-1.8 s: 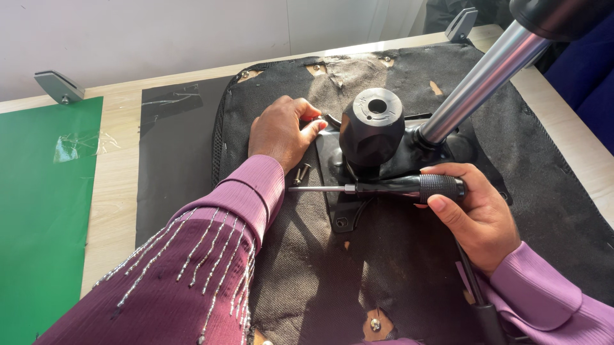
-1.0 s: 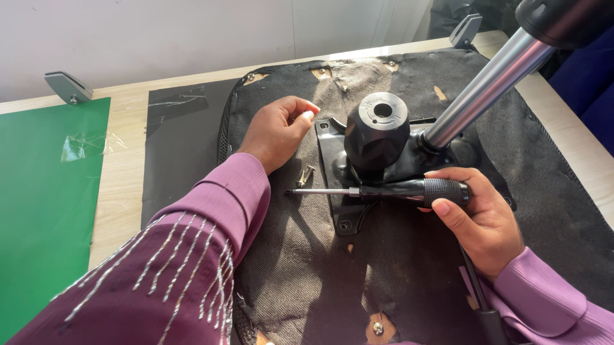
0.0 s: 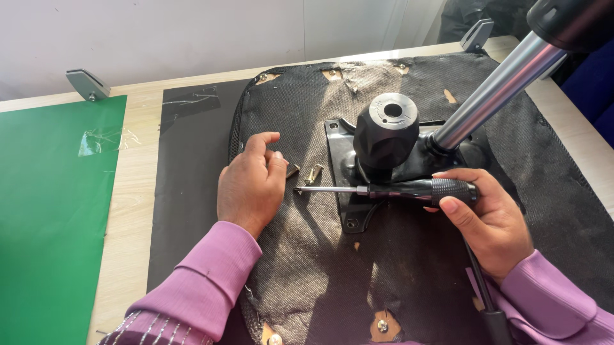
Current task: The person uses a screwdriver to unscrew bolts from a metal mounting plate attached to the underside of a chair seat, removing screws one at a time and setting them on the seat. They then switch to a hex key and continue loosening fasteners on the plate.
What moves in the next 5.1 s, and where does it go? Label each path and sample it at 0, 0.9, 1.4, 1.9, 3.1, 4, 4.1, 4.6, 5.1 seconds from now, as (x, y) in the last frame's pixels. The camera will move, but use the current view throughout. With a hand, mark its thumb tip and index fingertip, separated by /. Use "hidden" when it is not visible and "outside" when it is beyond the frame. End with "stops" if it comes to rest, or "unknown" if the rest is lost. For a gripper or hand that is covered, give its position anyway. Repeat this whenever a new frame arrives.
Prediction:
black-handled screwdriver: (411, 191) (590, 141) (579, 128) (599, 139) (535, 164) (535, 159) (537, 160) (592, 139) (612, 75)
short silver bolt: (292, 172) (402, 122) stops
black chair adjustment lever with paddle: (489, 305) (489, 305) (489, 305) (489, 305) (489, 305) (503, 209) (495, 207) (450, 208) (445, 235)
left hand: (276, 152)/(274, 136) (287, 162)/(281, 145) (288, 163)/(281, 146) (292, 160)/(284, 144) (385, 174)/(365, 133) (405, 156)/(376, 142) (413, 162)/(378, 141) (379, 185)/(379, 147) (392, 213)/(388, 162)
right hand: (449, 202)/(441, 180) outside/(611, 143) outside outside (525, 196)/(540, 168) (525, 195)/(538, 163) (527, 197)/(539, 164) (588, 159)/(611, 126) outside

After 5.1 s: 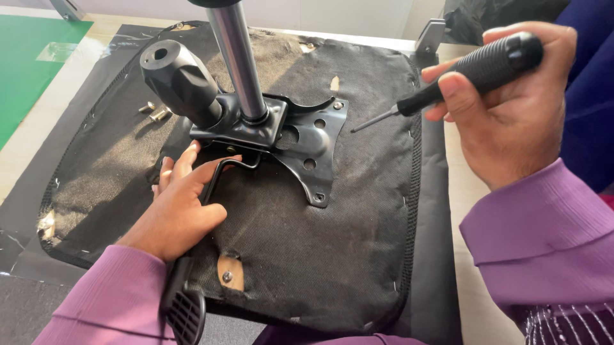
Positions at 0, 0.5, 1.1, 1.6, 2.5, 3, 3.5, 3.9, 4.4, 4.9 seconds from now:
black-handled screwdriver: (443, 88) (443, 54) (423, 46) (402, 49) (365, 32) (372, 25) (369, 24) (379, 26) (372, 32) (356, 48)
short silver bolt: (338, 105) (338, 105) (338, 105) (343, 96) (336, 97) (333, 98) (334, 103) (335, 104) (329, 106) (326, 110)
black chair adjustment lever with paddle: (187, 251) (205, 263) (212, 279) (213, 289) (212, 301) (209, 304) (208, 306) (208, 308) (205, 311) (200, 322)
left hand: (220, 215)/(236, 158) (228, 227)/(245, 165) (229, 236)/(243, 172) (229, 242)/(240, 175) (228, 249)/(238, 178) (229, 247)/(239, 177) (228, 249)/(238, 180) (229, 248)/(238, 180) (232, 245)/(235, 178) (227, 250)/(233, 181)
right hand: (448, 80)/(498, 49) (456, 51)/(498, 8) (433, 34)/(450, 29) (413, 32)/(429, 43) (372, 9)/(382, 16) (386, 3)/outside (361, 26)/outside (362, 30)/outside (358, 33)/outside (333, 42)/outside

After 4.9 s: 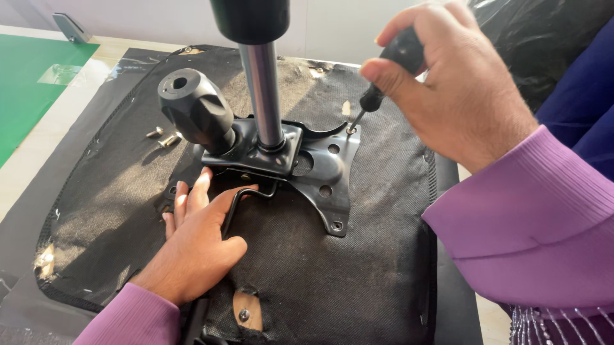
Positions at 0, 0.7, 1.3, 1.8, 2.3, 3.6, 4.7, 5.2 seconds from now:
black-handled screwdriver: (386, 79) (391, 71) (392, 68) (396, 70) (399, 79) (398, 92) (394, 85) (392, 90)
black chair adjustment lever with paddle: (204, 297) (205, 297) (209, 292) (207, 295) (207, 295) (207, 296) outside outside
left hand: (238, 244)/(255, 182) (237, 246)/(253, 183) (242, 241)/(248, 181) (241, 242)/(245, 183) (241, 242)/(246, 182) (240, 243)/(245, 184) (293, 194)/(247, 121) (294, 193)/(247, 121)
right hand: (366, 71)/(387, 32) (383, 75)/(394, 26) (389, 70)/(410, 29) (390, 72)/(400, 11) (386, 80)/(402, 33) (397, 104)/(413, 48) (381, 93)/(402, 30) (389, 101)/(393, 48)

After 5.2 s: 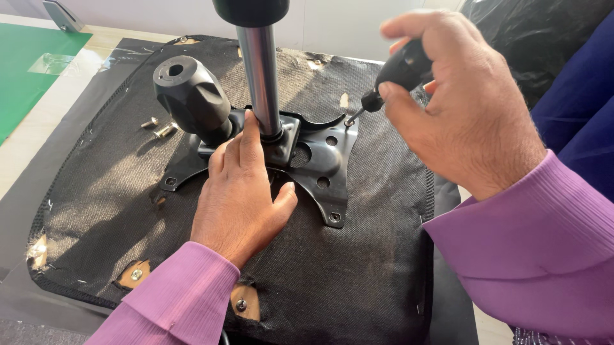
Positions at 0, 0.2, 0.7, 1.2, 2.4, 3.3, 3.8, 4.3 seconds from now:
right hand: (389, 93)/(394, 37) (379, 90)/(394, 43) (389, 87)/(404, 40) (379, 96)/(389, 38) (382, 100)/(396, 45) (391, 93)/(414, 29) (379, 102)/(399, 32) (382, 101)/(405, 38)

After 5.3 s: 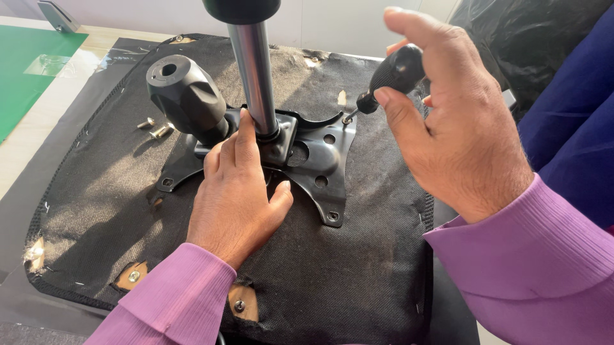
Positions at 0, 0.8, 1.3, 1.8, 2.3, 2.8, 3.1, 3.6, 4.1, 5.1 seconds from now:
black-handled screwdriver: (385, 82) (392, 80) (390, 78) (393, 80) (384, 90) (381, 95) (378, 93) (386, 91) (378, 90) (389, 92)
right hand: (379, 98)/(395, 27) (387, 91)/(414, 32) (377, 84)/(408, 18) (384, 88)/(408, 39) (363, 103)/(379, 40) (365, 117)/(380, 57) (373, 115)/(369, 57) (378, 104)/(390, 39) (366, 108)/(382, 45) (385, 103)/(400, 64)

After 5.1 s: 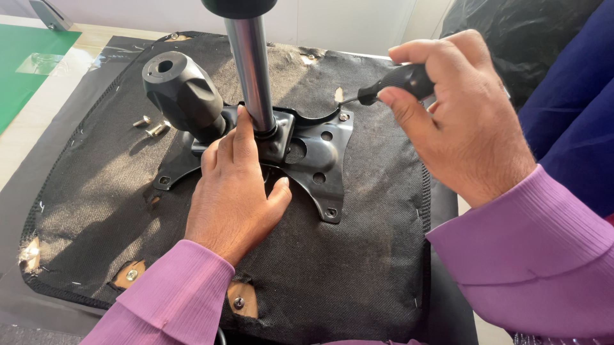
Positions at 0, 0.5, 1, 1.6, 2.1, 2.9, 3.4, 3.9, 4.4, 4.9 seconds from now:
black-handled screwdriver: (389, 86) (420, 106) (440, 88) (407, 73) (402, 74) (391, 60) (393, 59) (390, 67) stops
right hand: (384, 98)/(399, 58) (418, 122)/(452, 103) (466, 75)/(483, 54) (413, 55)/(446, 26) (406, 56)/(438, 28) (392, 38)/(420, 5) (387, 43)/outside (394, 57)/(411, 21) (394, 62)/(415, 16) (395, 66)/(414, 14)

